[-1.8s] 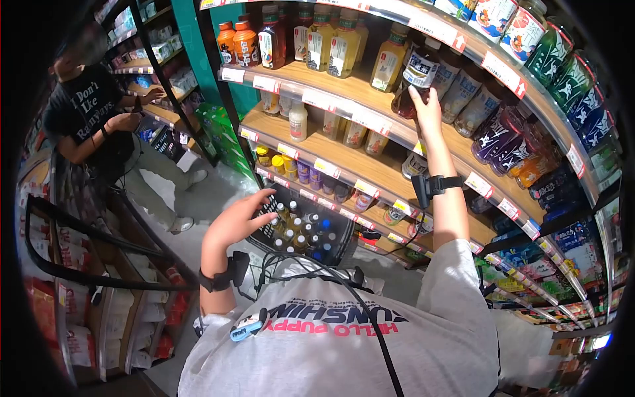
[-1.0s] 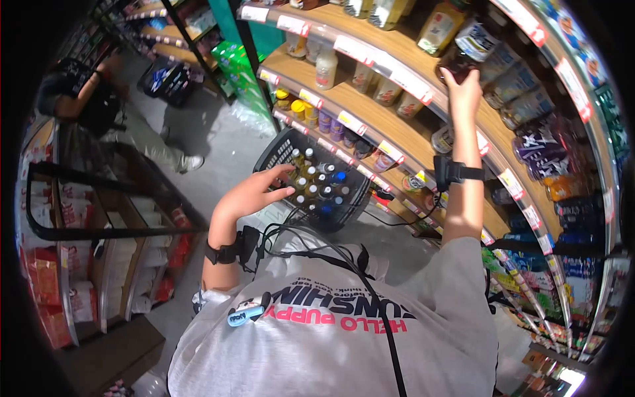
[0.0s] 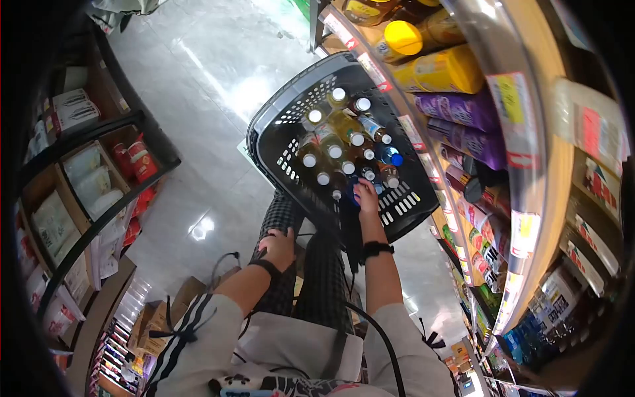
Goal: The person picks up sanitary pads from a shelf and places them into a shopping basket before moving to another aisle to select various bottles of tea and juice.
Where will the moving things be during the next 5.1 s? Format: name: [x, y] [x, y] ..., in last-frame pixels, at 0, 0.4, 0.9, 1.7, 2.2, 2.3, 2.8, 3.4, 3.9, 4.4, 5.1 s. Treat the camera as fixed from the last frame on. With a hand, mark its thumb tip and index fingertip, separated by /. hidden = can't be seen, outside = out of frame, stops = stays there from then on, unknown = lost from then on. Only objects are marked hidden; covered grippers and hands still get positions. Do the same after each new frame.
tea bottle with white and blue grapefruit label: [330, 142] [327, 137] [335, 160] outside hidden hidden outside hidden hidden hidden hidden
left hand: [294, 258]/[287, 227] [291, 252]/[284, 221] [293, 255]/[283, 225] outside unknown
right hand: [357, 184]/[359, 178] [327, 147]/[333, 143] [338, 182]/[344, 182] outside unknown

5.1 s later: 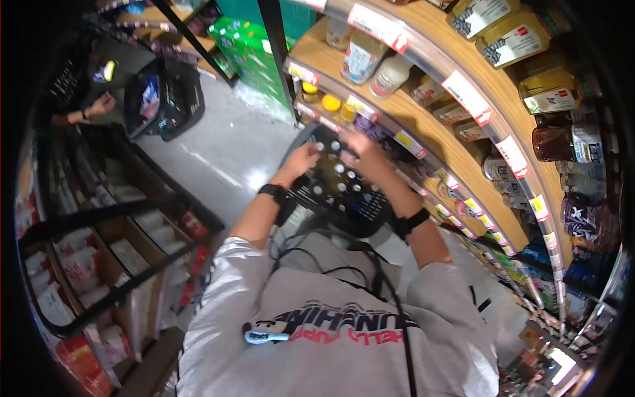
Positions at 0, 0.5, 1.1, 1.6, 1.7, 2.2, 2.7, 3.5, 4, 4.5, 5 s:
small yellow-green tea bottle with green neck band: hidden [311, 168] [311, 168] [311, 171] [310, 174] [326, 170] [409, 276] [472, 299] [439, 276] [435, 269] [494, 280]
left hand: [316, 158]/[317, 149] [337, 261]/[329, 249] [324, 256]/[319, 242] [319, 241]/[315, 228] [320, 242]/[316, 229] [329, 238]/[316, 231] [380, 295]/[384, 284] [447, 337]/[440, 316] [425, 306]/[413, 282] [420, 296]/[408, 273] outside
right hand: [348, 156]/[348, 139] [371, 269]/[375, 266] [328, 187]/[327, 186] [307, 163]/[309, 161] [307, 165]/[309, 163] [350, 188]/[349, 183] [468, 285]/[461, 274] [502, 303]/[497, 272] [454, 280]/[453, 255] [449, 272]/[442, 253] [488, 297]/[508, 272]

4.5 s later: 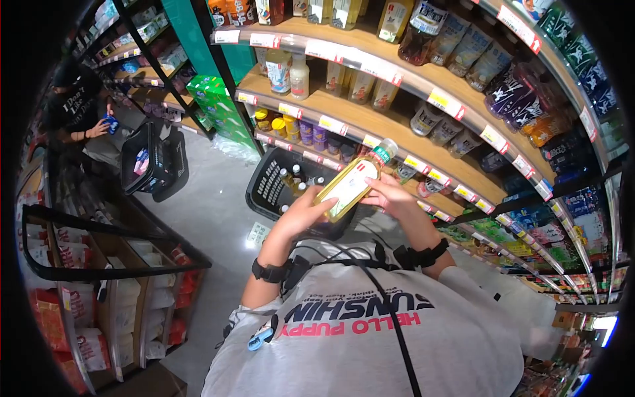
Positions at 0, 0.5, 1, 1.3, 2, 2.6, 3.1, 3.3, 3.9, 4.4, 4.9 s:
small yellow-green tea bottle with green neck band: [353, 184] [389, 140] [392, 14] [387, 13] [389, 14] [396, 16] stops
left hand: [335, 201]/[328, 194] [192, 184]/[200, 143] outside [138, 354]/[158, 359] [331, 128]/[343, 126] [394, 45]/[373, 21] [397, 46]/[377, 23] [395, 47]/[376, 22] [301, 228]/[298, 227] [305, 266]/[298, 259] [291, 249]/[287, 245]
right hand: [366, 179]/[359, 172] [391, 156]/[400, 126] [383, 22]/[406, 3] [383, 20]/outside [387, 14]/[407, 3] [399, 46]/[409, 28] [411, 58]/[433, 52] [411, 58]/[433, 52] [403, 71]/[415, 57] [341, 258]/[340, 252] [306, 203]/[306, 203]

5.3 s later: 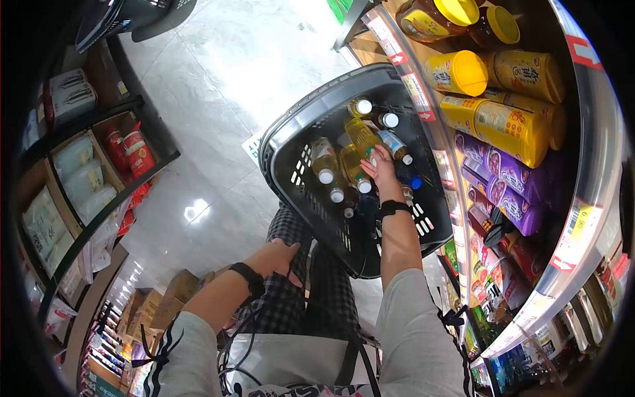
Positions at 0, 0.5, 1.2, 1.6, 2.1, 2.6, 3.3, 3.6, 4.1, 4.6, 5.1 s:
large yellow tea bottle with green neck band: [363, 138] [365, 194] outside hidden hidden hidden hidden hidden outside hidden hidden
left hand: [299, 288]/[298, 243] [292, 271]/[288, 240] outside unknown
right hand: [371, 151]/[376, 145] [387, 253]/[391, 236] unknown

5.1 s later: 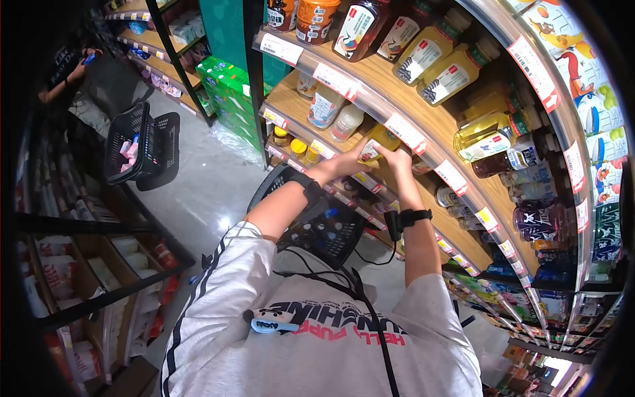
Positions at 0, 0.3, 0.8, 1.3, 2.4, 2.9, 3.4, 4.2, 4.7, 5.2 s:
tea bottle with white and orange fruit label: hidden hidden hidden [284, 226] [279, 219] [279, 214] [324, 234] [428, 329] [413, 340] [448, 370]
left hand: [370, 171]/[369, 141] [365, 174]/[368, 157] [299, 227]/[301, 227] [294, 282]/[289, 280] [274, 250]/[274, 249] [273, 242]/[270, 229] [312, 242]/[302, 217] [381, 320]/[376, 292] [364, 336]/[359, 327] [360, 341]/[362, 314]
right hand: [376, 146]/[389, 135] [378, 144]/[385, 138] [379, 143]/[390, 135] [371, 215]/[378, 206] [280, 230]/[282, 225] [290, 229]/[290, 227] [360, 271]/[360, 265] [457, 305]/[462, 286] [442, 307]/[433, 285] [422, 356]/[451, 327]

